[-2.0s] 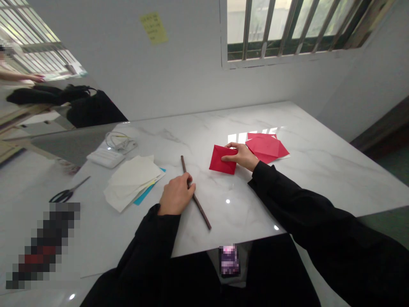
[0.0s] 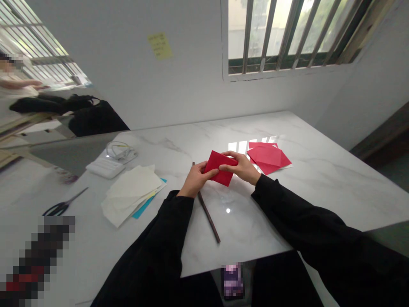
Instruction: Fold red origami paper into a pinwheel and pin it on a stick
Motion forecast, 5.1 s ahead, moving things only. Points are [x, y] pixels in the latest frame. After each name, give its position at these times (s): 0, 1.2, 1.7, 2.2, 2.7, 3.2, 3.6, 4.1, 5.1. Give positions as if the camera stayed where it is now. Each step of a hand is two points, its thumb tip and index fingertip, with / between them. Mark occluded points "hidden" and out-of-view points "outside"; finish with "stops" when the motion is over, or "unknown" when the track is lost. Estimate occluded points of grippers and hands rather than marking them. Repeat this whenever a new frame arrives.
folded red origami paper: [220, 168] [195, 160] [201, 160] [204, 159] [205, 160] [204, 161] [204, 162] [207, 162] [218, 167]
small metal pin: hidden hidden hidden hidden hidden [226, 178] [226, 177] [229, 170] [221, 170]
left hand: [220, 170]/[219, 164] [197, 160]/[194, 158] [202, 162]/[198, 159] [205, 162]/[201, 159] [205, 163]/[202, 160] [205, 163]/[201, 160] [205, 163]/[202, 160] [208, 164]/[206, 162] [221, 169]/[220, 166]
right hand: [219, 165]/[219, 156] [218, 162]/[214, 161] [226, 176]/[224, 176] [227, 179]/[227, 178] [229, 176]/[225, 177] [228, 177]/[226, 176] [228, 176]/[226, 177] [230, 168]/[228, 170] [223, 169]/[222, 170]

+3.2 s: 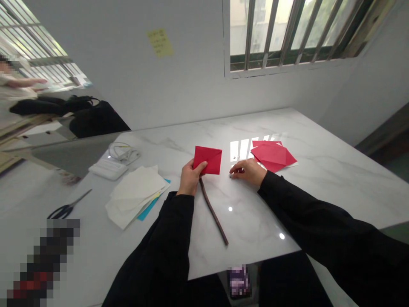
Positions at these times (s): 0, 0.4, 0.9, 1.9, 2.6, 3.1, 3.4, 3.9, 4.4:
folded red origami paper: [208, 160] [208, 161] [211, 161] [222, 166] [223, 166] [224, 165] [225, 164] [227, 167] [228, 168]
small metal pin: [231, 177] [231, 176] [234, 169] [226, 169] [226, 168] [227, 166] [227, 165] hidden hidden
left hand: [209, 162]/[205, 159] [209, 162]/[206, 160] [212, 163]/[210, 161] [226, 168]/[225, 165] stops
right hand: [232, 176]/[230, 174] [232, 175]/[230, 176] [234, 167]/[232, 169] [228, 168]/[227, 168] [226, 166]/[228, 168] [227, 164]/[230, 163] [227, 165]/[235, 145] [227, 165]/[229, 159] [227, 166]/[228, 163]

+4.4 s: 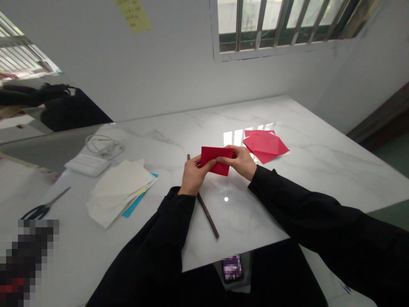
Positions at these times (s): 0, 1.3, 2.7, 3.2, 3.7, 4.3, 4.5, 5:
folded red origami paper: [217, 160] [217, 161] [216, 155] [219, 152] [219, 156] [221, 154] [222, 159] [230, 172]
brown wooden stick: [201, 201] [201, 201] [201, 201] [201, 201] [183, 159] [188, 198] [187, 207] [203, 217]
left hand: [217, 159]/[215, 154] [218, 160]/[216, 156] [216, 157]/[215, 154] [188, 154]/[189, 148] [187, 163]/[186, 153] [207, 158]/[207, 149] [210, 159]/[210, 151] [218, 178]/[220, 163]
right hand: [215, 158]/[218, 155] [216, 160]/[219, 159] [217, 155]/[220, 149] [219, 155]/[221, 151] [222, 156]/[222, 154] [222, 153]/[216, 151] [224, 159]/[218, 155] [227, 169]/[231, 166]

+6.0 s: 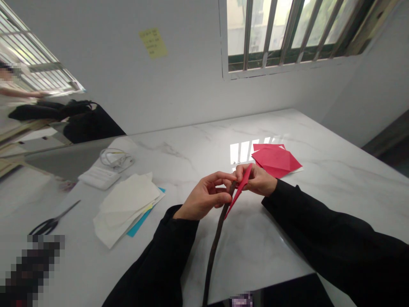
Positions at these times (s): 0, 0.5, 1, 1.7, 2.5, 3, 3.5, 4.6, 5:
folded red origami paper: [240, 189] [237, 190] [237, 188] [230, 178] [228, 177] [222, 174] [218, 174] [214, 172] [214, 173]
brown wooden stick: [214, 246] [215, 243] [214, 252] [214, 252] [223, 254] [220, 252] [219, 249] [223, 247] [223, 246]
left hand: [233, 200]/[234, 182] [233, 196]/[233, 182] [234, 192]/[235, 179] [228, 178]/[230, 167] [225, 175]/[229, 170] [219, 173]/[222, 166] [214, 173]/[218, 170] [212, 171]/[215, 169] [212, 169]/[216, 168]
right hand: [239, 189]/[240, 183] [238, 188]/[238, 182] [239, 186]/[238, 180] [232, 179]/[227, 170] [230, 177]/[225, 170] [232, 166]/[227, 160] [240, 159]/[232, 164] [241, 155]/[244, 175] [238, 158]/[230, 159]

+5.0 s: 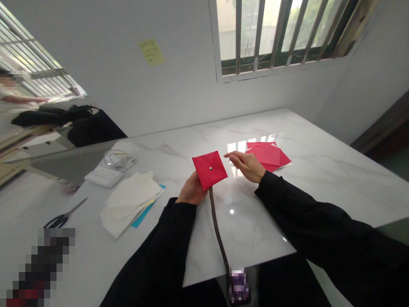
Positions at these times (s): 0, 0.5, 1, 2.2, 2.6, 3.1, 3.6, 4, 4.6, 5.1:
folded red origami paper: [210, 170] [204, 166] [203, 164] [201, 165] [204, 165] [213, 171] [200, 161] [209, 146] [204, 152] [202, 158]
brown wooden stick: [217, 234] [225, 222] [225, 220] [232, 203] [240, 205] [246, 226] [240, 194] [238, 183] [238, 187] [240, 192]
small metal pin: [210, 168] [205, 163] [204, 163] [201, 164] [205, 164] [213, 170] [200, 159] [208, 146] [204, 153] [202, 157]
left hand: [207, 166]/[211, 165] [202, 165]/[203, 164] [202, 166]/[199, 167] [198, 162]/[198, 164] [202, 163]/[203, 164] [210, 171]/[212, 167] [198, 163]/[197, 161] [213, 168]/[210, 169] [199, 166]/[194, 155] [202, 164]/[201, 162]
right hand: [230, 155]/[224, 157] [228, 155]/[229, 169] [225, 160]/[234, 179] [222, 204]/[231, 204] [219, 172]/[219, 182] [221, 175]/[218, 176] [216, 188]/[215, 195] [219, 174]/[219, 181] [218, 181]/[217, 188] [218, 182]/[216, 195]

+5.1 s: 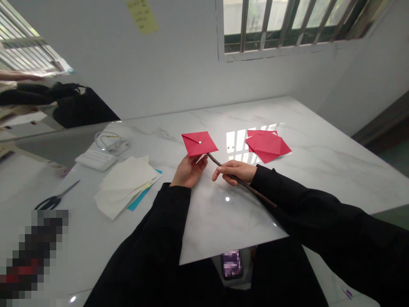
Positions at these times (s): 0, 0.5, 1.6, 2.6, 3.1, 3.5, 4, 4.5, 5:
folded red origami paper: [199, 143] [197, 147] [198, 148] [215, 157] [215, 157] [216, 155] [222, 151] [223, 152] [221, 156]
brown wooden stick: [238, 179] [238, 181] [219, 204] [222, 212] [223, 214] [220, 213] [197, 201] [201, 207] [201, 207]
small metal pin: [199, 142] [197, 146] [199, 147] [216, 157] [216, 157] [218, 155] [223, 150] [224, 151] [221, 156]
left hand: [199, 150]/[198, 148] [198, 150]/[195, 144] [199, 148]/[197, 145] [215, 159]/[218, 155] [215, 158]/[216, 155] [214, 156]/[215, 152] [190, 155]/[190, 150] [216, 156]/[208, 144] [220, 160]/[215, 151]
right hand: [216, 169]/[213, 181] [215, 172]/[213, 185] [219, 156]/[216, 159] [218, 160]/[217, 156] [218, 160]/[218, 156] [219, 159]/[218, 155] [226, 152]/[225, 148] [226, 152]/[224, 147] [223, 156]/[222, 149]

